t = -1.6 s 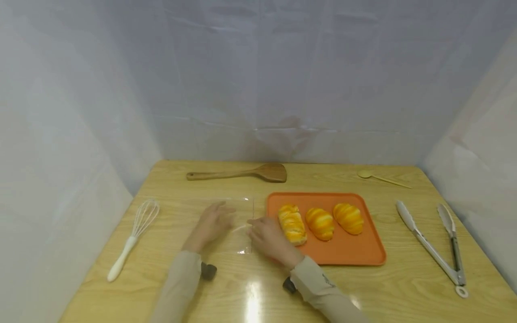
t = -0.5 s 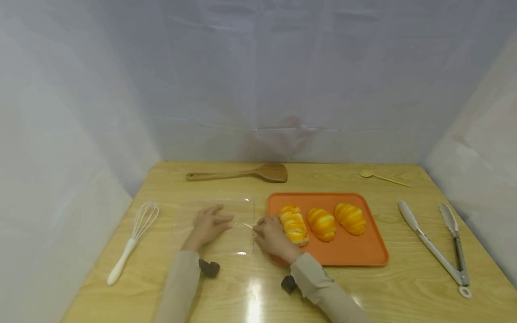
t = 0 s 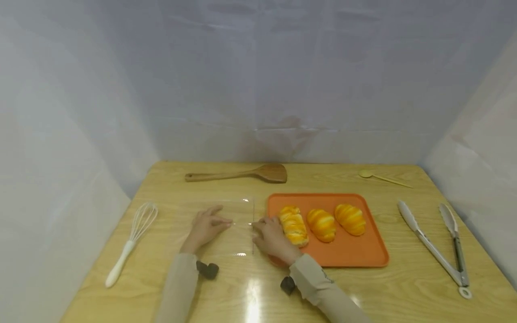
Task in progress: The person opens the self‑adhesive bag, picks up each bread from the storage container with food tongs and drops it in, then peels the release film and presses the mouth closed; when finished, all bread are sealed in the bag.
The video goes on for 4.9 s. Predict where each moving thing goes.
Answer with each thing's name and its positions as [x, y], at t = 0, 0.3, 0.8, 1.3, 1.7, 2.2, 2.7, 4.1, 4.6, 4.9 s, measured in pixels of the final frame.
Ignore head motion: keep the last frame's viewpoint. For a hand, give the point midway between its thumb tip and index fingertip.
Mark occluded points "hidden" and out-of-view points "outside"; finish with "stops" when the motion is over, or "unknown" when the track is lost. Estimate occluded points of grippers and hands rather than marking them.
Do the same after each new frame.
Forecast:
left hand: [225, 221] [224, 221] [224, 221] [223, 219] [220, 216] [221, 218] [219, 220] [209, 213] [208, 209] [206, 210]

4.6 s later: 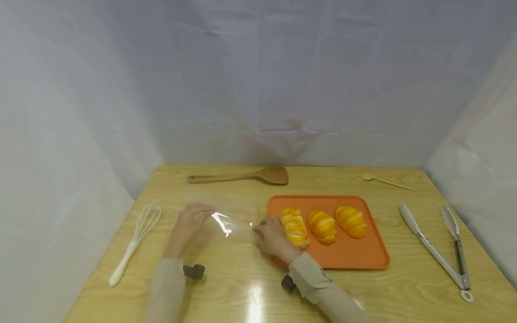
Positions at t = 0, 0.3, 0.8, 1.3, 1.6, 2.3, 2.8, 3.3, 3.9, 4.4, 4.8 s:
metal food tongs with white tips: [443, 250] [443, 250] [443, 250] [443, 250] [443, 250] [445, 247] [444, 245] [409, 244] [392, 256] [390, 254] [389, 253]
right hand: [248, 232] [248, 232] [249, 226] [286, 221] [373, 225] [432, 247] [430, 246] [404, 245] [387, 260] [381, 258] [378, 257]

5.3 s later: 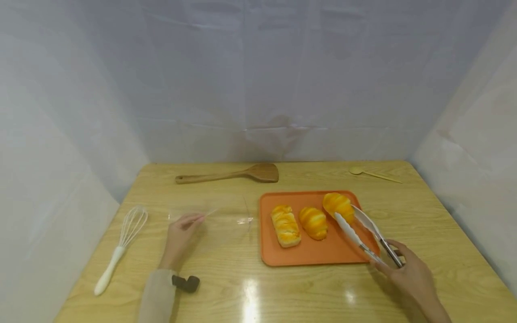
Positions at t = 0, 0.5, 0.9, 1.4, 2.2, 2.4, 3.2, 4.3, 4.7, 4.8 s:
metal food tongs with white tips: [376, 243] [333, 235] [301, 233] [287, 232] [264, 233] [264, 234] [264, 229] [257, 237] stops
golden croissant: [338, 207] [293, 202] [257, 208] [242, 220] [224, 229] [224, 231] [224, 223] [217, 235] stops
left hand: [200, 215] [199, 214] [201, 215] [204, 216] [206, 216] [205, 214] [204, 213] [210, 217] [206, 224] [205, 225]
right hand: [367, 247] [327, 237] [302, 237] [287, 234] [264, 234] [263, 234] [265, 231] [256, 236] stops

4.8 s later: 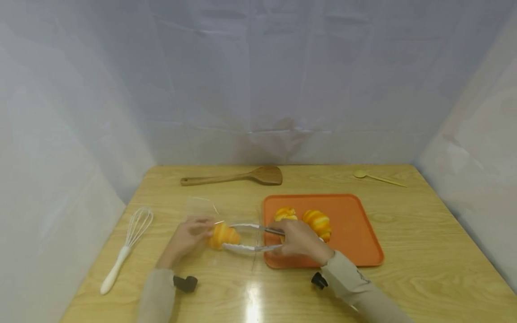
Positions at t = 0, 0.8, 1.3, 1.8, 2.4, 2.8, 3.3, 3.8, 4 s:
metal food tongs with white tips: [261, 239] [263, 236] [253, 234] [250, 235] [248, 237] [250, 240] [246, 239] [274, 225] hidden
golden croissant: [224, 236] [224, 233] [216, 235] [212, 235] [208, 238] [207, 239] stops
left hand: [209, 226] [202, 217] [212, 221] [207, 218] [206, 220] [206, 220] [204, 219] [202, 215] unknown
right hand: [261, 239] [263, 235] [255, 233] [252, 234] [251, 236] [253, 238] [249, 237] [271, 228] unknown

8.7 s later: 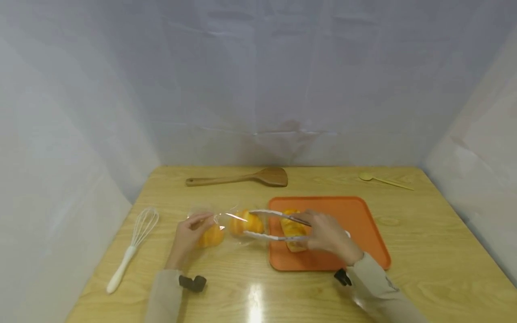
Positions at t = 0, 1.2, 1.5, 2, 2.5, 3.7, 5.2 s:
right hand: [285, 228] [282, 230] [279, 226] [277, 228] [277, 225] [277, 221] unknown

